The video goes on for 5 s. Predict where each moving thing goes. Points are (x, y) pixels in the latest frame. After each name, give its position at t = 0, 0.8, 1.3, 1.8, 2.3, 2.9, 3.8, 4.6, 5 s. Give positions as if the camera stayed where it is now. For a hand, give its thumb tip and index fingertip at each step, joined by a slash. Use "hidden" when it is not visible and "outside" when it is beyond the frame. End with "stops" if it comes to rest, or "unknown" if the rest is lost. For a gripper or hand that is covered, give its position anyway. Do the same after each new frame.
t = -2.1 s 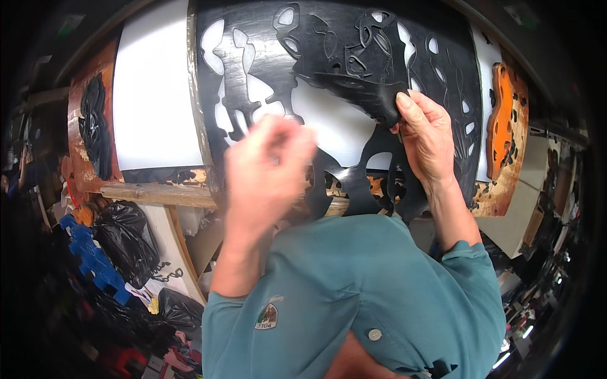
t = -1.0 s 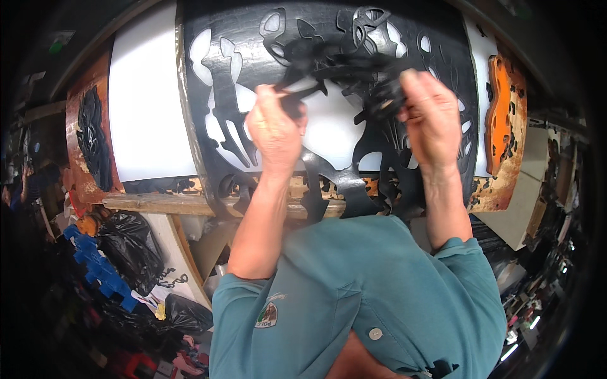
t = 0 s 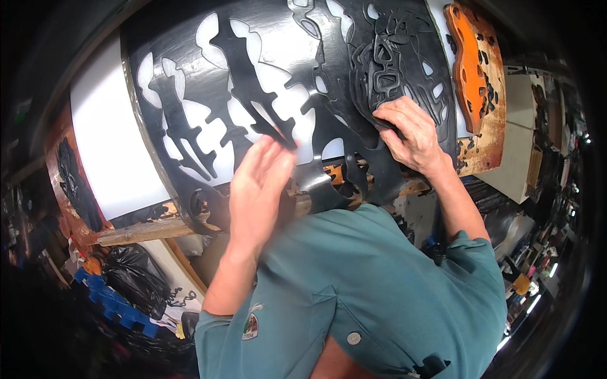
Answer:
bunch of black leather cutouts: (382, 71) (391, 66) (390, 64) (384, 67) (388, 68) (386, 60) (381, 67) (517, 76) (443, 83)
forked black leather scrap strip: hidden hidden hidden hidden hidden hidden hidden (317, 48) (340, 59)
left hand: (287, 156)/(274, 135) (345, 113)/(347, 125) (350, 107)/(360, 123) (326, 119)/(314, 129) (338, 102)/(343, 98) (346, 137)/(332, 134) (369, 89)/(364, 96) (298, 86)/(281, 51) (403, 154)/(394, 141)
right hand: (382, 126)/(377, 113) (380, 138)/(371, 110) (376, 143)/(373, 104) (393, 115)/(385, 105) (377, 151)/(379, 113) (410, 89)/(398, 87) (394, 96)/(382, 93) (523, 91)/(522, 82) (443, 124)/(446, 111)

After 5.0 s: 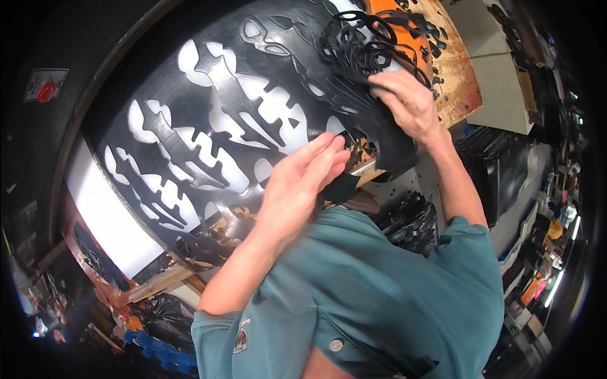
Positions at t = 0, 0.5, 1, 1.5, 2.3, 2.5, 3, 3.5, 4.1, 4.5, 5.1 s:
large black leather sheet: (247, 118) (247, 118) (269, 116) (273, 111) (242, 87) stops
bunch of black leather cutouts: (360, 47) (352, 43) (344, 40) (346, 40) (338, 4) (325, 2) (320, 5) (317, 9) (311, 10) (306, 4) outside
left hand: (325, 147)/(327, 133) (344, 126)/(328, 118) (360, 105)/(362, 108) (359, 97)/(369, 93) (382, 65)/(335, 57) (365, 53)/(336, 55) (340, 55)/(319, 60) (309, 75)/(317, 75) (330, 64)/(321, 62) (315, 46)/(317, 61) (187, 99)/(210, 105)

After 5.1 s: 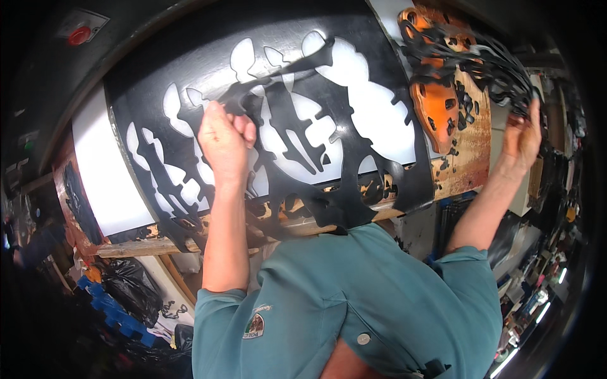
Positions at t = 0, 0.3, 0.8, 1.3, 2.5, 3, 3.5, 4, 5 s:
orange cutting die: (433, 87) (433, 87) (433, 87) (433, 87) (433, 87) (433, 87) (432, 66) (433, 66) (315, 84)
large black leather sheet: (275, 114) (275, 114) (275, 114) (275, 114) (275, 114) (275, 114) (275, 114) (243, 117) (210, 133)
bunch of black leather cutouts: (484, 66) (510, 61) (207, 133) (169, 186) (80, 201) (84, 192) (73, 200) stops
forked black leather scrap strip: (270, 76) (343, 98) hidden hidden hidden hidden hidden hidden hidden
left hand: (220, 101)/(239, 114) (299, 127)/(276, 100) (215, 171)/(234, 159) (163, 209)/(180, 195) (83, 228)/(88, 224) (88, 219)/(89, 227) (175, 109)/(160, 85) (268, 80)/(230, 45) (162, 150)/(149, 129)
right hand: (534, 102)/(532, 95) (542, 76)/(537, 66) (243, 207)/(224, 194) (298, 100)/(294, 95) (333, 84)/(330, 80) (317, 87)/(315, 82) (419, 107)/(444, 84) (426, 116)/(451, 81) (316, 154)/(325, 99)

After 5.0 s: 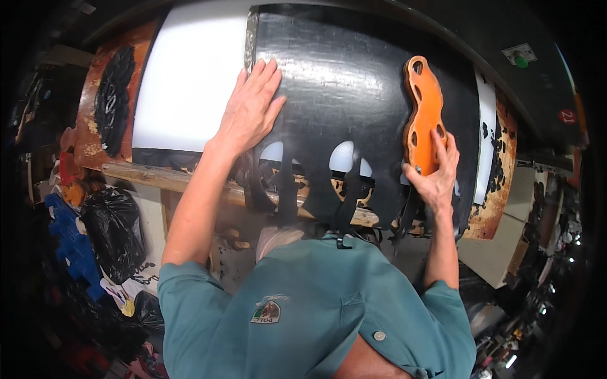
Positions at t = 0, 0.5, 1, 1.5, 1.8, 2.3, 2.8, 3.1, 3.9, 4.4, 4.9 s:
orange cutting die: (424, 116) (400, 98) (321, 64) (327, 76) (315, 72) (302, 90) (302, 90) (302, 90) (302, 90) (302, 90) (313, 117)
large black leather sheet: (356, 109) (355, 88) (365, 171) stops
sliding press table with white cutting board: (308, 104) (308, 104) (308, 104) (308, 104) (308, 104) (307, 112) (320, 137) (323, 148) (306, 147) (288, 136) (297, 187)
left hand: (279, 96)/(279, 70) (285, 88)/(283, 57) (282, 89)/(273, 49) (280, 80)/(278, 47) (273, 76)/(273, 46) (292, 179)/(288, 177) (285, 166)/(280, 169) (285, 159)/(279, 162) (294, 171)/(290, 169) (299, 204)/(293, 205) (267, 187)/(270, 167)
right hand: (410, 167)/(434, 130) (383, 152)/(410, 109) (299, 115)/(320, 68) (327, 156)/(336, 86) (320, 151)/(333, 83) (340, 143)/(356, 116) (471, 169)/(464, 168) (524, 191)/(513, 183) (406, 185)/(408, 191) (431, 209)/(429, 208) (292, 192)/(315, 140)

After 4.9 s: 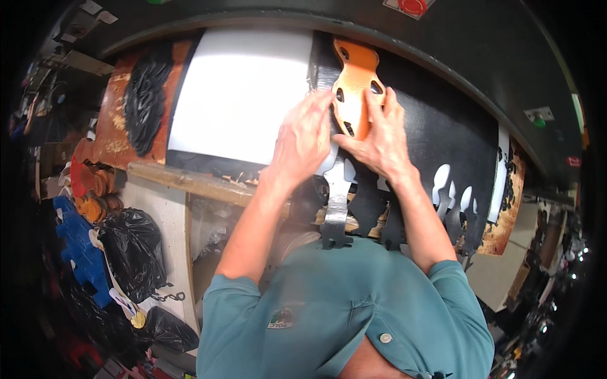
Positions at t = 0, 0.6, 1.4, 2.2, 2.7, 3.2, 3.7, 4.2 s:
orange cutting die: (357, 87) (391, 109) (413, 118) (412, 120) (409, 113) (405, 118) (401, 145) hidden
sliding press table with white cutting board: (341, 118) (341, 118) (341, 118) (341, 118) (341, 118) (365, 148) (362, 178) (359, 181)
left hand: (329, 120)/(334, 101) (373, 142)/(356, 107) (335, 155)/(323, 168) (363, 139)/(366, 102) (361, 119)/(359, 90) (357, 216)/(357, 215) (350, 197)/(343, 202) (352, 191)/(343, 197)
right hand: (344, 139)/(371, 89) (404, 146)/(399, 104) (436, 151)/(415, 110) (401, 169)/(420, 129) (395, 154)/(416, 113) (399, 158)/(419, 124) (515, 174)/(513, 177) (441, 201)/(445, 210)

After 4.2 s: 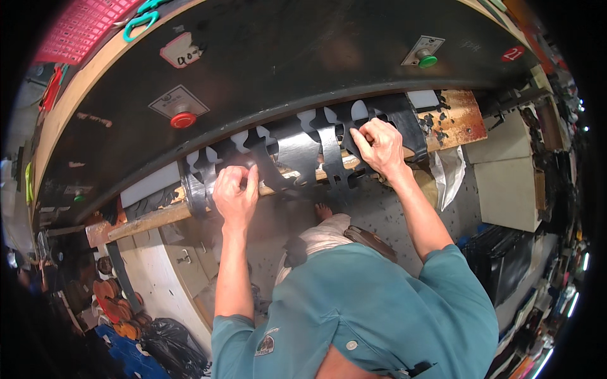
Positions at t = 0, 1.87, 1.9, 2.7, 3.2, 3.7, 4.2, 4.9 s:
orange cutting die: hidden (318, 184) (318, 184) (353, 167) (359, 179) (354, 193) hidden hidden
sliding press table with white cutting board: (270, 161) (283, 209) (283, 209) (283, 209) (283, 209) (293, 220) (304, 236) (305, 234)
left hand: (253, 169)/(247, 177) (324, 228)/(311, 213) (319, 225)/(308, 218) (308, 217)/(293, 194) (292, 252)/(289, 245) (318, 276)/(313, 281) (312, 272)/(304, 276) (308, 268)/(303, 264)
right hand: (356, 131)/(367, 138) (329, 221)/(322, 172) (331, 220)/(324, 170) (357, 218)/(362, 175) (374, 237)/(383, 183) (358, 226)/(371, 184) (440, 218)/(441, 216) (400, 243)/(401, 237)

